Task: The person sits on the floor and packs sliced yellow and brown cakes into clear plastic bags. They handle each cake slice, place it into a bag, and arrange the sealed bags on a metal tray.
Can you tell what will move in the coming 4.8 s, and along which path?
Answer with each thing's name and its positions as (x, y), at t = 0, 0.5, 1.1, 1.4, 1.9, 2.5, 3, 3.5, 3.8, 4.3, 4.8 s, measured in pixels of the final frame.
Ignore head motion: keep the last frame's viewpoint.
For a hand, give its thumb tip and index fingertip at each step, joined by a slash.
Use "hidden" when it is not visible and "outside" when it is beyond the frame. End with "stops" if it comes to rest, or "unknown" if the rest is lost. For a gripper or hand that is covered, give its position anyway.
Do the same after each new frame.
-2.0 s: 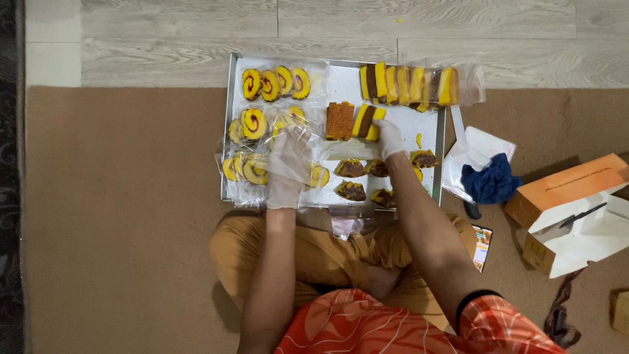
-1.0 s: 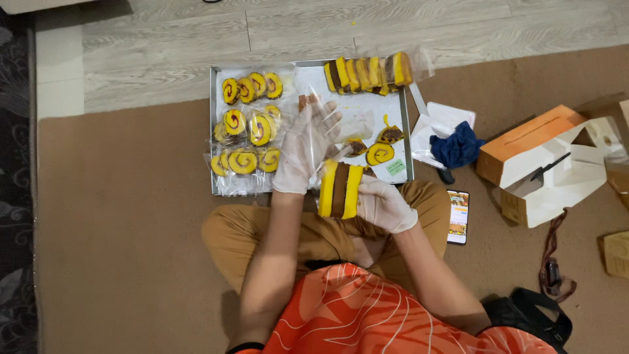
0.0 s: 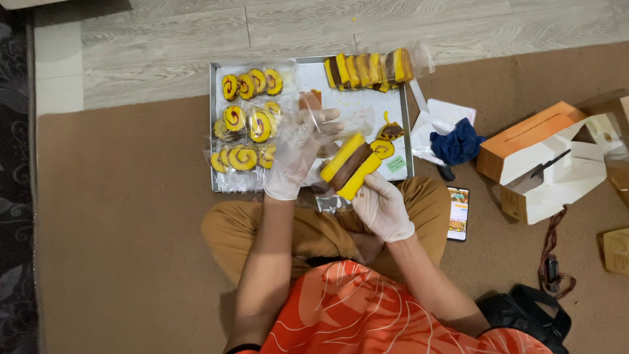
yellow and brown layered cake slice: (351, 166) (351, 160) (358, 163) (373, 148) (357, 99) (352, 105) stops
stack of clear plastic bags: (427, 138) (427, 138) (427, 138) (427, 138) (427, 138) (427, 138) (427, 138) (427, 138) (428, 135) (435, 125) (340, 148)
dark blue cloth: (456, 143) (456, 143) (456, 143) (456, 143) (456, 143) (456, 143) (457, 139) (479, 118) (481, 125) stops
left hand: (309, 121)/(322, 122) (285, 125)/(330, 118) (333, 162)/(329, 133) (312, 169)/(312, 152) (318, 167)/(321, 155) (336, 152)/(334, 141) (365, 163)/(367, 148) (355, 161)/(358, 151) (357, 163)/(361, 152) (369, 170)/(358, 149) (337, 150)/(333, 148)
right hand: (367, 184)/(358, 161) (364, 178)/(359, 154) (369, 174)/(365, 154) (386, 152)/(380, 139) (354, 82)/(361, 82) (394, 112)/(402, 99) (441, 147)/(451, 127) (479, 112)/(483, 105) (434, 127)/(444, 109) (438, 131)/(440, 125) (400, 143)/(397, 129)

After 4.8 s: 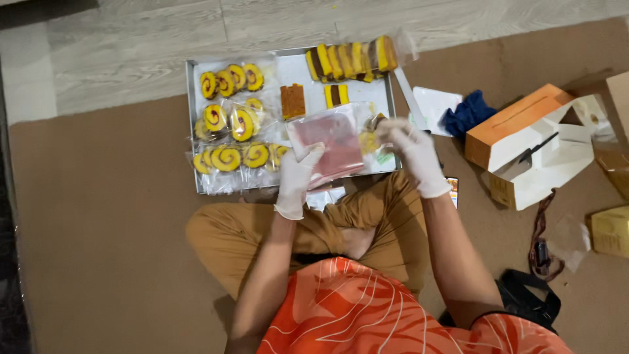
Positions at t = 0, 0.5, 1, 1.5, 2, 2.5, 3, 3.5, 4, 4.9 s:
clear plastic bag: hidden hidden hidden hidden (402, 159) (485, 162) (425, 176) (337, 168) (323, 189) (321, 208)
stack of clear plastic bags: (327, 145) (315, 149) (316, 154) (332, 173) (358, 168) (438, 130) (430, 134) stops
left hand: (323, 148)/(319, 146) (308, 151)/(302, 150) (308, 156)/(302, 159) (327, 172)/(317, 164) (350, 162)/(347, 160) (450, 117)/(419, 100) (398, 178)/(414, 151) (327, 160)/(322, 156) (326, 180)/(325, 166) (327, 202)/(325, 187)
right hand: (387, 140)/(383, 125) (369, 151)/(375, 134) (348, 148)/(354, 151) (347, 179)/(358, 175) (419, 167)/(421, 159) (515, 163)/(524, 156) (441, 145)/(446, 135) (363, 160)/(380, 138) (337, 174)/(331, 168) (326, 194)/(328, 189)

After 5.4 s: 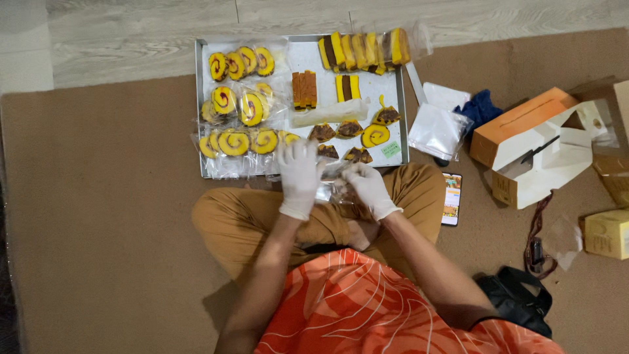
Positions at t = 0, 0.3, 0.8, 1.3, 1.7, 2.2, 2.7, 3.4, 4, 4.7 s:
yellow and brown layered cake slice: hidden hidden hidden hidden hidden hidden hidden (312, 85) (329, 90) (354, 154)
clear plastic bag: (334, 184) (341, 163) (337, 164) (335, 161) (331, 159) (317, 140) (287, 155) (256, 135) (271, 120) (327, 109)
left hand: (330, 171)/(318, 144) (356, 187)/(346, 166) (342, 175)/(344, 169) (351, 178)/(352, 172) (349, 182)/(352, 176) (318, 146)/(316, 144) (302, 152)/(301, 145) (241, 126)/(250, 115) (262, 124)/(264, 109) (316, 86)/(326, 85)
right hand: (343, 178)/(342, 179) (352, 167)/(344, 163) (365, 164)/(343, 161) (361, 162)/(347, 161) (370, 158)/(339, 159) (400, 102)/(346, 99) (343, 135)/(299, 141) (321, 74)/(328, 77) (328, 79)/(331, 83) (375, 161)/(360, 145)

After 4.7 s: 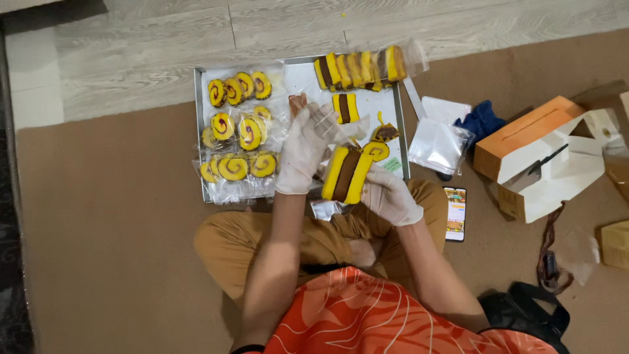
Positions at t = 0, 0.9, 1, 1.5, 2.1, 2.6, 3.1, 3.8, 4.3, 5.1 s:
yellow and brown layered cake slice: (347, 175) (364, 190) (368, 187) (372, 187) (373, 176) (370, 181) (367, 204) (357, 199) (356, 189) (363, 169)
clear plastic bag: (316, 133) (324, 164) (326, 163) (320, 167) (317, 157) (326, 157) (321, 172) (320, 180) (322, 177) (347, 164)
left hand: (305, 111)/(314, 110) (309, 137)/(321, 136) (310, 139)/(321, 138) (304, 140)/(318, 143) (289, 139)/(309, 139) (316, 148)/(316, 145) (307, 145)/(313, 144) (307, 153)/(311, 152) (308, 153)/(314, 152) (324, 165)/(336, 160)
right hand: (368, 181)/(352, 166) (386, 203)/(371, 176) (389, 202)/(377, 175) (387, 200)/(389, 187) (384, 190)/(384, 178) (383, 192)/(382, 179) (386, 201)/(370, 196) (374, 202)/(357, 189) (372, 199)/(360, 179) (367, 177)/(369, 158)

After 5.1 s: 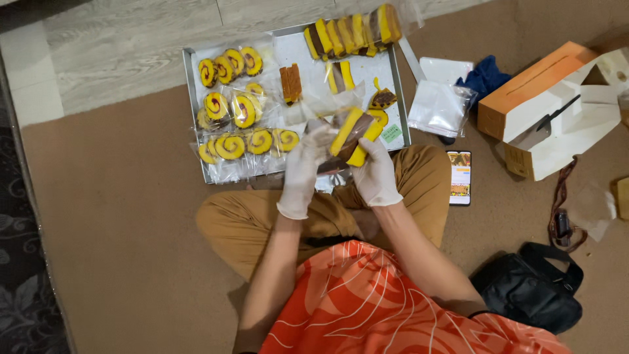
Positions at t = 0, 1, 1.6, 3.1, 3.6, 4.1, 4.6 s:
yellow and brown layered cake slice: (356, 137) (355, 147) (352, 169) (327, 175) (335, 175) (341, 172) (337, 162)
clear plastic bag: (339, 133) (343, 139) (347, 164) (326, 170) (331, 171) (338, 167) (337, 159)
left hand: (314, 135)/(327, 130) (344, 161)/(333, 143) (362, 189)/(350, 174) (317, 173)/(309, 165) (323, 194)/(314, 161) (326, 180)/(317, 163) (327, 176)/(323, 159)
right hand: (360, 145)/(363, 126) (374, 147)/(369, 134) (376, 164)/(365, 153) (353, 192)/(346, 187) (354, 184)/(348, 167) (358, 187)/(349, 168) (352, 179)/(347, 172)

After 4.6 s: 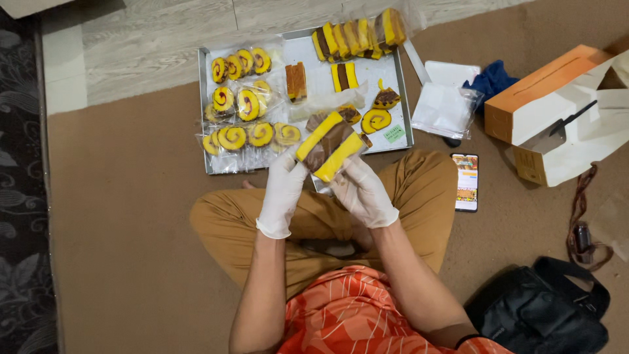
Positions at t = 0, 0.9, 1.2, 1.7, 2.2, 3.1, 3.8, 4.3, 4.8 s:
yellow and brown layered cake slice: (329, 147) (303, 158) (302, 154) (318, 162) (343, 170) (351, 138) (331, 42) stops
clear plastic bag: (329, 144) (303, 156) (303, 155) (322, 168) (343, 171) (349, 133) (331, 40) stops
left hand: (318, 160)/(315, 144) (306, 170)/(291, 149) (309, 176)/(300, 162) (314, 181)/(292, 161) (327, 173)/(325, 170) (344, 136)/(343, 127) (407, 92)/(409, 72) (450, 117)/(451, 105) (462, 114)/(463, 105)
right hand: (344, 166)/(340, 159) (312, 176)/(316, 165) (314, 172)/(327, 163) (329, 158)/(332, 162) (360, 171)/(365, 173) (389, 120)/(388, 109) (482, 145)/(478, 139) (474, 132)/(479, 126) (481, 85)/(492, 82)

